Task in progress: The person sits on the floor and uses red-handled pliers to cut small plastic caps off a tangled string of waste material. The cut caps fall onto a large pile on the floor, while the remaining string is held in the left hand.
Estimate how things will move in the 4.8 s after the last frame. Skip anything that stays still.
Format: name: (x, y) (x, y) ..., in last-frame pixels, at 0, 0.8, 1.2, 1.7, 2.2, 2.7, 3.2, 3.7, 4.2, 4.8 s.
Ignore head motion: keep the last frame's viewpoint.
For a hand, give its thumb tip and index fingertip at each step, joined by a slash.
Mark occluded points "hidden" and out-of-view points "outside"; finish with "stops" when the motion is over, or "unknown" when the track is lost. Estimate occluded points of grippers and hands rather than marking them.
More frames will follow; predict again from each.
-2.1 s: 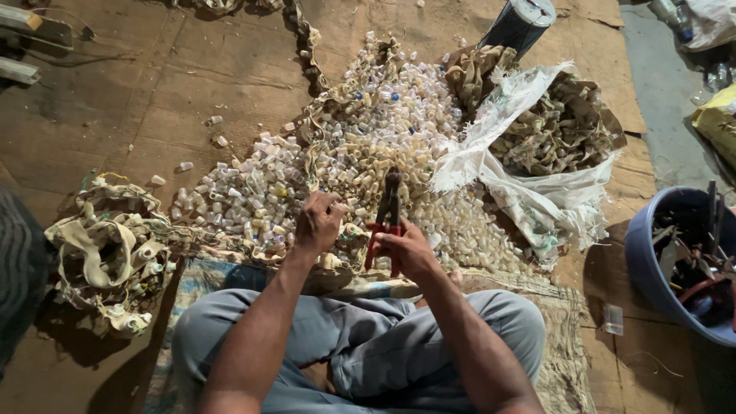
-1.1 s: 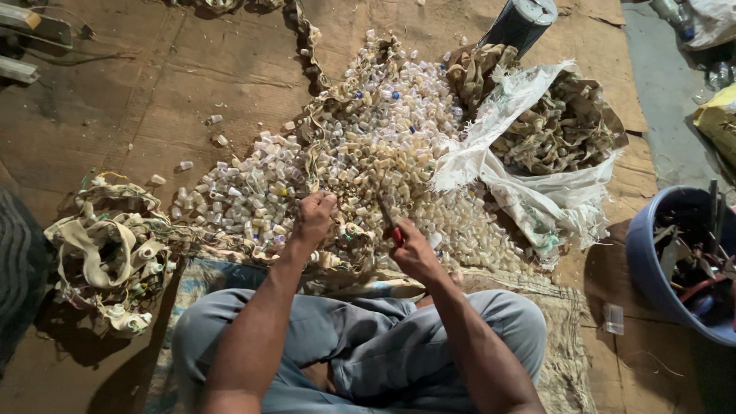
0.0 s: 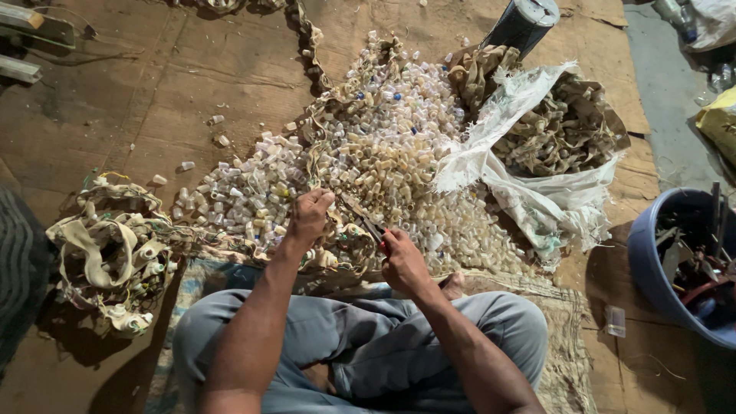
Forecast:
red-handled pliers: (368, 223) (367, 227) (362, 223) (365, 224) (375, 228) (374, 231) (371, 222) (393, 218) (383, 245) (383, 245)
long beige strip with plastic caps: (323, 193) (324, 197) (322, 193) (324, 193) (288, 182) (312, 190) (314, 193) (314, 199) (343, 211) (356, 210)
left hand: (330, 192)/(334, 197) (331, 199)/(336, 213) (327, 199)/(336, 202) (333, 202)/(335, 202) (310, 184)/(311, 189) (323, 193)/(320, 189) (323, 198)/(321, 194) (321, 202)/(321, 197) (328, 216)/(341, 210) (347, 221)/(349, 203)
right hand: (384, 249)/(381, 243) (391, 250)/(380, 236) (379, 242)/(380, 236) (369, 237)/(382, 242) (373, 252)/(382, 260) (367, 249)/(368, 251) (366, 258)/(358, 238) (387, 240)/(384, 236) (368, 230)/(369, 215) (390, 209)/(383, 206)

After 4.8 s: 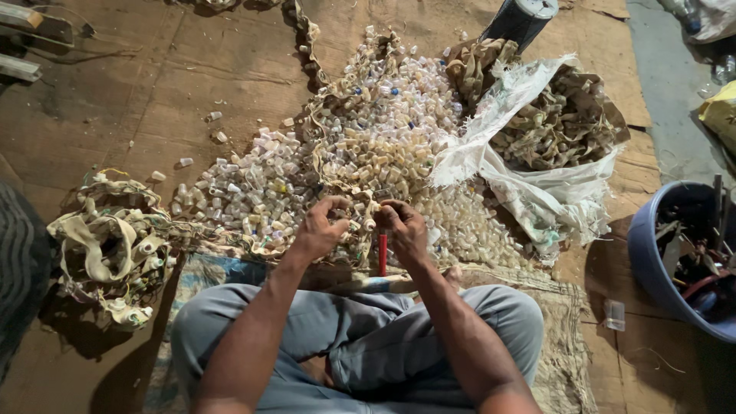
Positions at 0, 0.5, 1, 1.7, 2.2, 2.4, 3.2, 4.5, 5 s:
red-handled pliers: (382, 239) (382, 239) (382, 239) (380, 225) (376, 215) (363, 229) (360, 230) (378, 218) (382, 240)
long beige strip with plastic caps: (354, 207) (355, 215) (351, 212) (328, 199) (328, 192) (326, 188) (329, 190) (325, 193) (359, 212)
left hand: (345, 219)/(348, 201) (354, 228)/(355, 213) (355, 221)/(356, 212) (342, 207)/(342, 198) (335, 200)/(334, 191) (328, 194)/(327, 183) (337, 201)/(336, 192) (330, 213)/(326, 178) (355, 243)/(362, 196)
right hand: (388, 206)/(381, 203) (375, 217)/(370, 222) (383, 213)/(380, 209) (380, 235)/(381, 240) (380, 253)/(381, 242) (373, 264)/(376, 258) (368, 259)/(372, 249) (378, 244)/(373, 239) (385, 217)/(380, 211)

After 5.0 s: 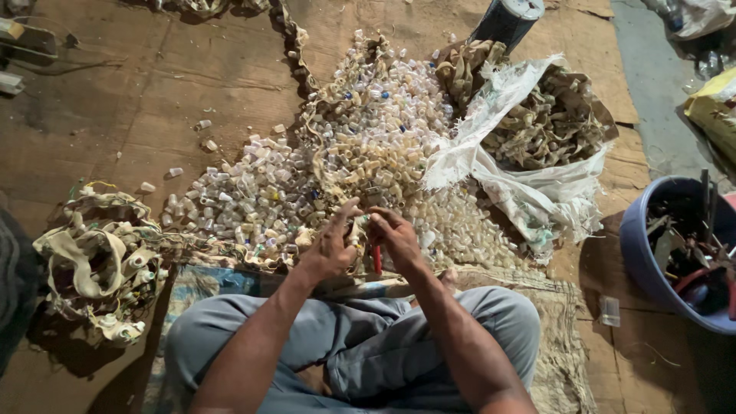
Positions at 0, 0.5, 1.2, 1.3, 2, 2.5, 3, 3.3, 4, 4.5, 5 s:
red-handled pliers: (376, 241) (376, 241) (375, 232) (375, 232) (366, 220) (355, 232) (354, 232) (354, 229) (370, 230) (378, 230) (380, 241)
long beige strip with plastic caps: (351, 214) (354, 219) (320, 201) (320, 200) (317, 196) (319, 195) (319, 194) (320, 193) (313, 198) (323, 202) (353, 212)
left hand: (348, 245)/(354, 198) (361, 230)/(355, 215) (336, 212)/(332, 207) (335, 211)/(332, 205) (327, 203)/(325, 198) (324, 202)/(322, 198) (324, 202)/(327, 197) (324, 204)/(327, 194) (321, 209)/(323, 204) (323, 212)/(319, 197) (359, 233)/(355, 214)
right hand: (377, 218)/(372, 213) (376, 219)/(369, 219) (371, 246)/(396, 225) (371, 245)/(394, 231) (367, 254)/(368, 240) (364, 271)/(364, 256) (363, 266)/(364, 252) (351, 256)/(359, 255) (363, 240)/(366, 247) (375, 243)/(377, 241) (362, 225)/(358, 221)

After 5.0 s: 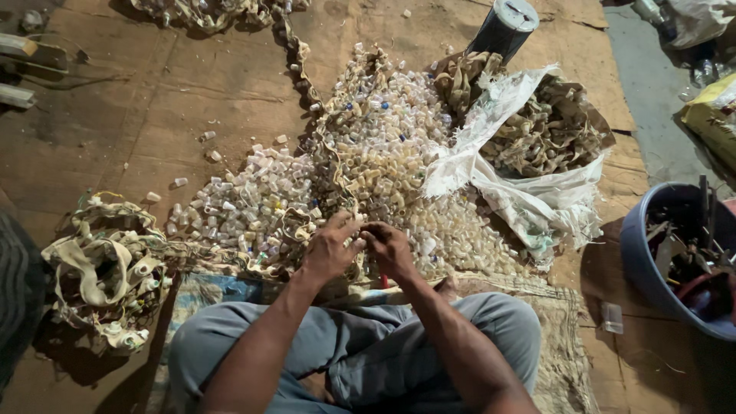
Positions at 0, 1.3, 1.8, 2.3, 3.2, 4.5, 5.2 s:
red-handled pliers: (383, 251) (383, 251) (380, 239) (382, 231) (389, 221) (363, 240) (362, 244)
long beige strip with plastic caps: (355, 221) (344, 215) (336, 211) (333, 210) (329, 205) (332, 202) (336, 202)
left hand: (362, 241)/(358, 223) (351, 226)/(351, 217) (342, 218)/(341, 212) (338, 215)/(337, 208) (334, 209)/(333, 203) stops
right hand: (364, 233)/(361, 230) (378, 224)/(380, 216) (386, 250)/(391, 256) (372, 256)/(372, 258) (382, 254)/(378, 247) (378, 261)/(376, 251) (360, 264)/(367, 272)

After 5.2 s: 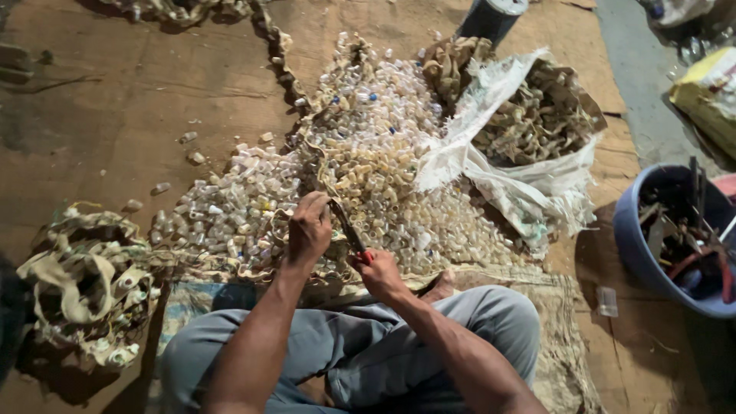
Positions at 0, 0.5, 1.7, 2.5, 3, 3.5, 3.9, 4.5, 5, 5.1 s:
red-handled pliers: (353, 238) (380, 229) (381, 218) (368, 231) (367, 231) (356, 237) (350, 243) (352, 239) stops
long beige strip with plastic caps: (324, 197) (290, 193) (329, 204) (329, 202) (329, 201) (328, 199) (333, 195) (327, 199) stops
left hand: (325, 206)/(326, 195) (287, 193)/(288, 189) (327, 213)/(331, 206) (326, 207)/(329, 197) (323, 210)/(336, 202) (334, 210)/(333, 194) (332, 197)/(335, 187) (323, 204)/(324, 192) (321, 208)/(327, 199) (322, 210)/(328, 199)
right hand: (352, 258)/(360, 266) (373, 251)/(377, 258) (372, 249)/(366, 229) (388, 252)/(382, 222) (384, 253)/(377, 223) (362, 271)/(353, 257) (358, 278)/(347, 257) (359, 272)/(356, 267) (372, 267)/(360, 239) (372, 266)/(363, 241)

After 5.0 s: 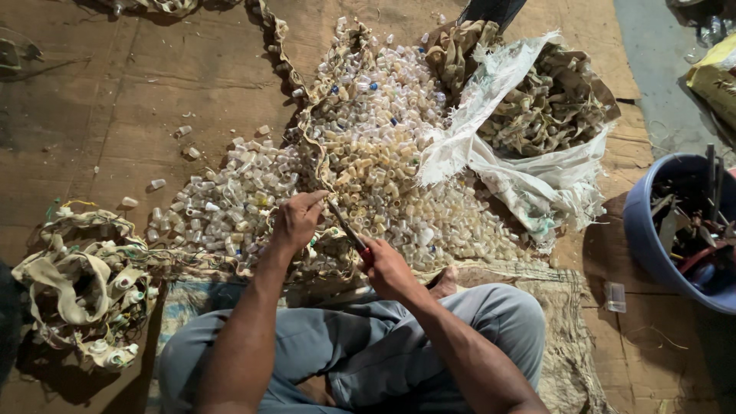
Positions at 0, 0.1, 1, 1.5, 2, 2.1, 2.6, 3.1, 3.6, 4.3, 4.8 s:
long beige strip with plastic caps: (325, 195) (326, 197) (321, 193) (309, 195) (315, 191) stops
left hand: (319, 204)/(324, 194) (319, 207)/(326, 195) (323, 203)/(321, 176) (303, 201)/(307, 195) (310, 210)/(316, 190) (316, 197)/(319, 185) (320, 201)/(322, 190) (320, 210)/(327, 199) (315, 211)/(319, 189) (337, 207)/(326, 196) (324, 205)/(319, 197)
right hand: (371, 264)/(358, 235) (370, 263)/(361, 237) (355, 253)/(361, 263) (353, 247)/(358, 258) (356, 261)/(351, 251) (361, 263)/(357, 251) (368, 256)/(366, 227) (380, 249)/(373, 222) (360, 253)/(360, 238) (352, 253)/(357, 258) (352, 260)/(352, 260)

